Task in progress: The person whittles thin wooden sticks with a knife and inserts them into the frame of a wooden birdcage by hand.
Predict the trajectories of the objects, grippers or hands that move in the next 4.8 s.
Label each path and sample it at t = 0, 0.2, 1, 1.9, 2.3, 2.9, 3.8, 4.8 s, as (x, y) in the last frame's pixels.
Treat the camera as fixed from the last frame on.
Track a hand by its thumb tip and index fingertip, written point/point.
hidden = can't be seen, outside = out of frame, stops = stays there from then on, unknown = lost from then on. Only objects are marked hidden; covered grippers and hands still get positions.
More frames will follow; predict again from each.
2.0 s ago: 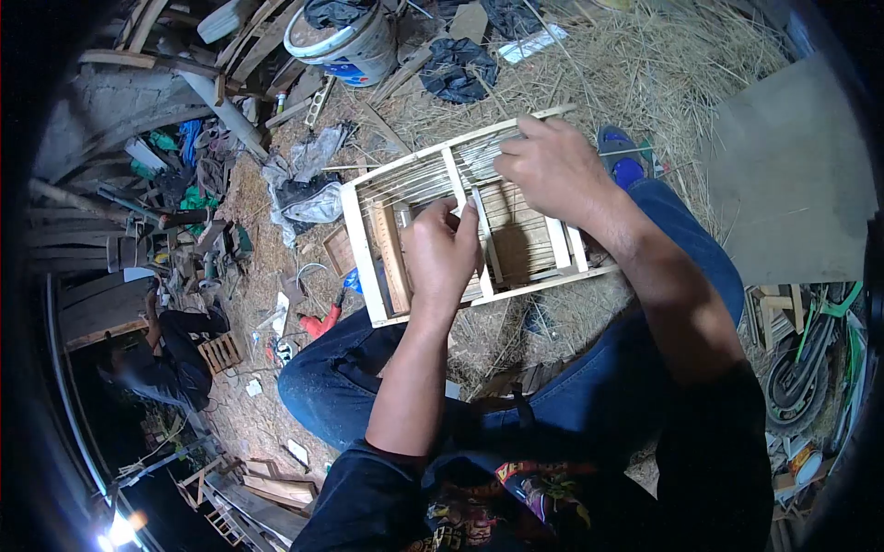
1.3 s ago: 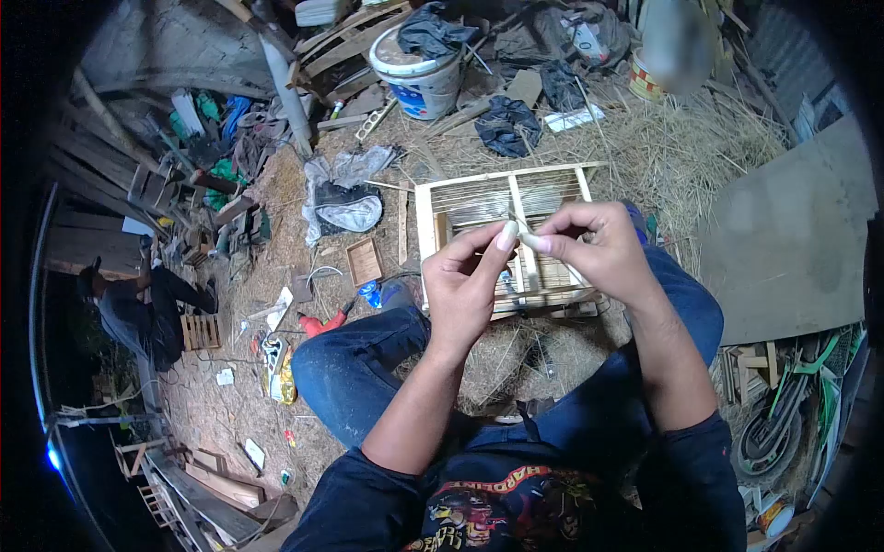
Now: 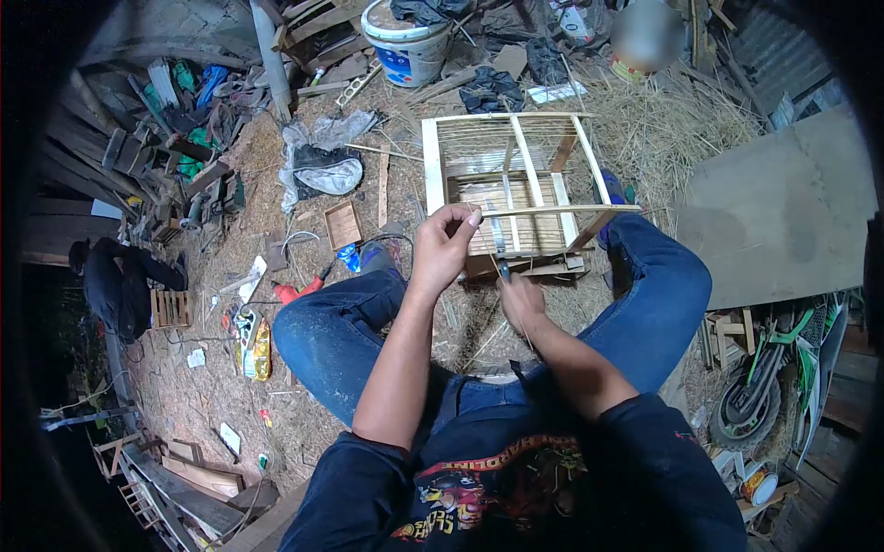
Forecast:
thin wooden stick: (489, 248) (486, 252) (461, 291) (368, 406) (359, 400) (347, 380) (353, 373) (353, 375)
knife with black handle: (501, 259) (500, 249) (501, 330) (352, 255) (324, 265) (352, 324) (361, 321) (359, 306)
left hand: (477, 216)/(474, 221) (474, 217)/(472, 222) (430, 226)/(437, 228) (346, 354)/(352, 342) (349, 354)/(356, 347) (342, 340)/(351, 342) (349, 334)/(357, 335) (349, 333)/(357, 335)
right hand: (506, 295)/(504, 285) (503, 288)/(506, 273) (500, 335)/(502, 339) (358, 307)/(368, 314) (330, 314)/(346, 318) (388, 327)/(355, 319) (404, 317)/(359, 316) (395, 308)/(360, 310)

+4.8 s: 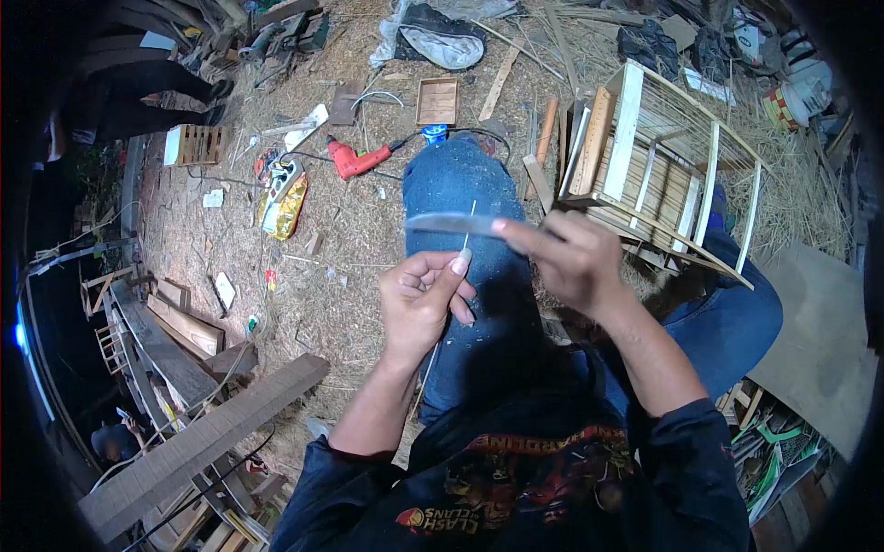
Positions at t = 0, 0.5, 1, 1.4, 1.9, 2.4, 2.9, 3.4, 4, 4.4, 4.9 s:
thin wooden stick: (446, 315) (448, 314) (469, 317) (656, 323) (734, 388) (741, 399) stops
knife with black handle: (489, 228) (485, 227) (517, 233) (714, 268) (767, 373) (759, 393) (754, 389) stops
left hand: (463, 259)/(466, 262) (465, 260)/(469, 262) (491, 259)/(492, 258) (697, 281)/(689, 276) (761, 376)/(752, 377) (758, 395)/(748, 395) stops
right hand: (532, 248)/(494, 236) (538, 247)/(488, 237) (564, 253)/(529, 234) (719, 303)/(733, 267) (762, 391)/(766, 387) (756, 404)/(752, 411) (752, 398)/(749, 405) (757, 396)/(749, 400) stops

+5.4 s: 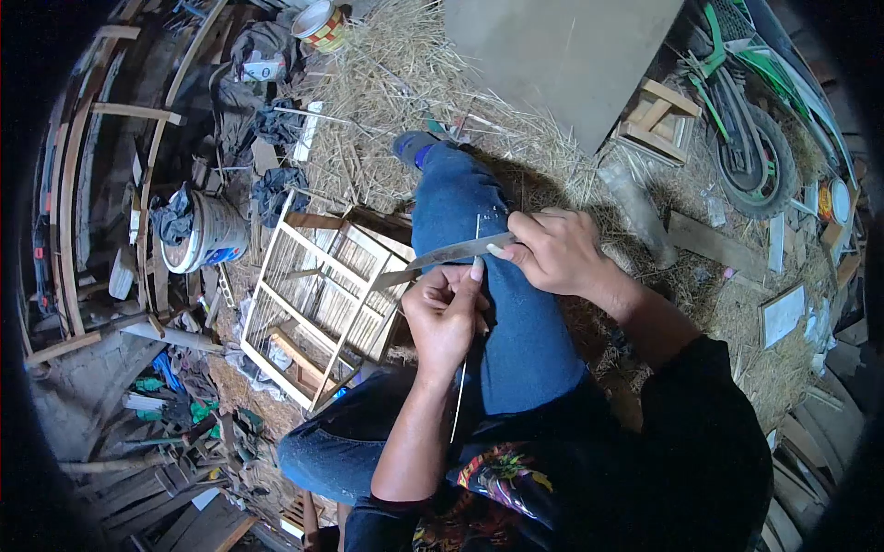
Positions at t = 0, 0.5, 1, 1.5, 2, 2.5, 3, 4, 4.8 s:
thin wooden stick: (468, 328) (456, 338) (450, 341) (458, 341) stops
knife with black handle: (483, 244) (474, 256) (483, 227) (484, 242) (482, 244) (492, 229) (488, 239) (490, 229) (487, 236)

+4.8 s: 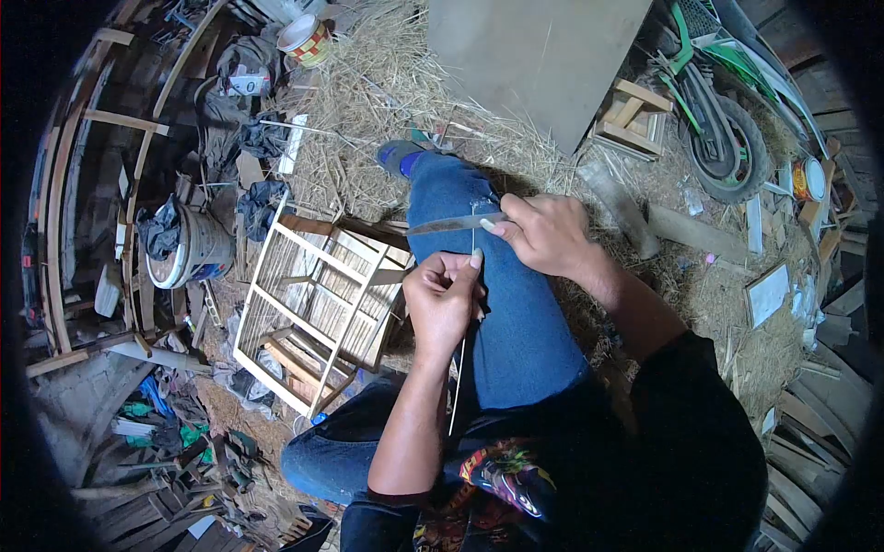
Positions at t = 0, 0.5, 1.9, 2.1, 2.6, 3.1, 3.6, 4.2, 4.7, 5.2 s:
thin wooden stick: (466, 322) (473, 322) (460, 325) (459, 327) (457, 327) (445, 309) (449, 311) (452, 314) (460, 325) (441, 314)
knife with black handle: (483, 219) (495, 214) (489, 222) (485, 223) (485, 214) (452, 213) (458, 212) (463, 210) (468, 204) (465, 214)
left hand: (478, 254)/(476, 268) (484, 252)/(483, 267) (466, 251)/(472, 269) (464, 253)/(470, 271) (467, 263)/(470, 273) (451, 239)/(447, 256) (456, 242)/(452, 263) (456, 238)/(457, 261) (468, 256)/(466, 272) (451, 238)/(452, 258)
right hand: (493, 227)/(515, 217) (502, 219)/(522, 212) (512, 235)/(488, 216) (505, 238)/(485, 219) (512, 229)/(492, 209) (484, 223)/(460, 209) (486, 223)/(467, 209) (485, 221)/(468, 204) (489, 218)/(475, 197) (490, 226)/(471, 209)

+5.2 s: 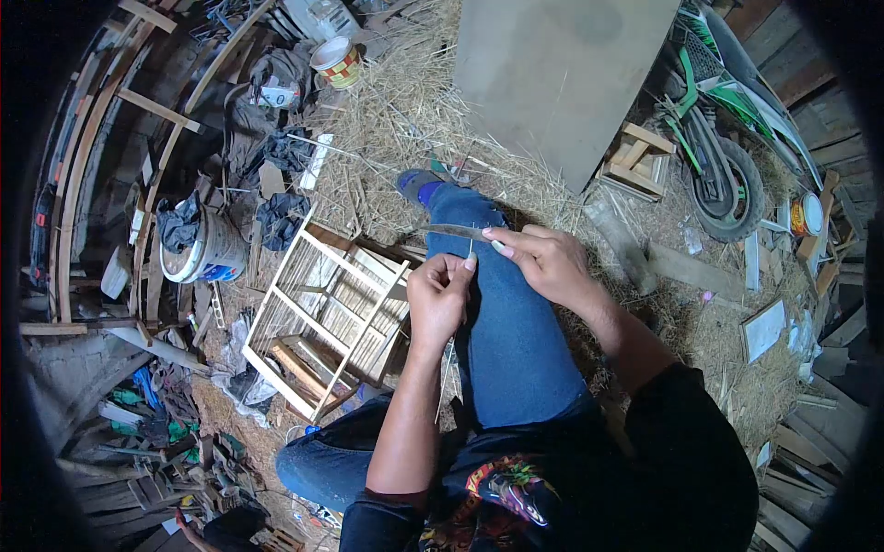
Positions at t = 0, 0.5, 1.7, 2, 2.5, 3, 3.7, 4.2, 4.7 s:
knife with black handle: (485, 236) (482, 239) (482, 245) (484, 242) (525, 187) (500, 220) (493, 226) (494, 233) (485, 244)
right hand: (506, 248)/(490, 232) (501, 252)/(485, 235) (506, 255)/(486, 241) (506, 251)/(487, 236) (544, 202)/(533, 181) (513, 225)/(499, 206) (513, 237)/(491, 213) (517, 246)/(494, 223) (508, 252)/(485, 230)

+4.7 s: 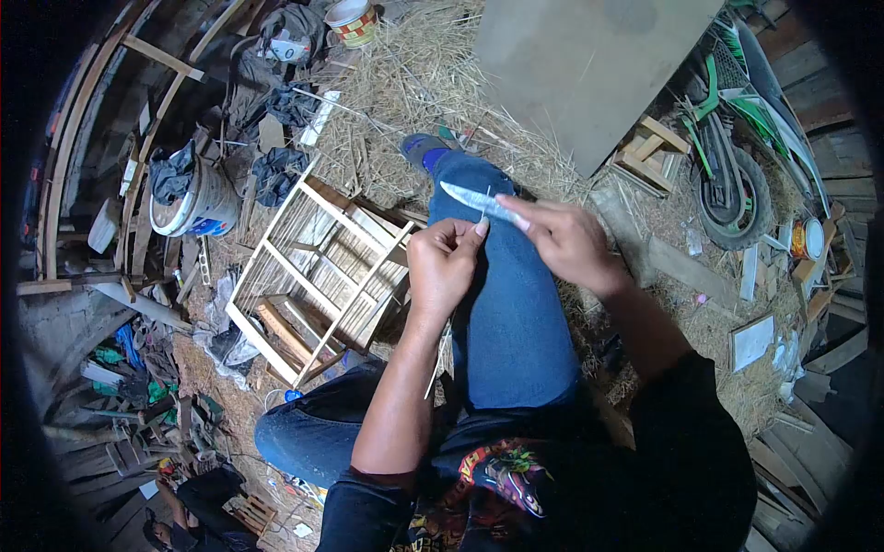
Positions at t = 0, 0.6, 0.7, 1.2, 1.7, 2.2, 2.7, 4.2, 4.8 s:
thin wooden stick: (459, 294) (454, 288) (455, 288) (458, 285) (458, 279) (455, 275) stops
knife with black handle: (501, 211) (490, 226) (496, 214) (496, 217) (506, 203) (497, 210) (493, 229) (504, 201) (504, 197)
left hand: (481, 226)/(478, 241) (465, 254)/(465, 271) (466, 252)/(467, 270) (470, 252)/(472, 267) (471, 240)/(470, 256) (463, 253)/(464, 260) (464, 252)/(464, 261) (465, 257)/(461, 261) (457, 262)/(457, 269)
right hand: (525, 222)/(504, 196) (516, 230)/(492, 210) (518, 232)/(495, 213) (527, 232)/(499, 211) (532, 218)/(508, 193) (527, 221)/(502, 196) (522, 246)/(495, 222) (527, 213)/(502, 189) (525, 209)/(506, 184)

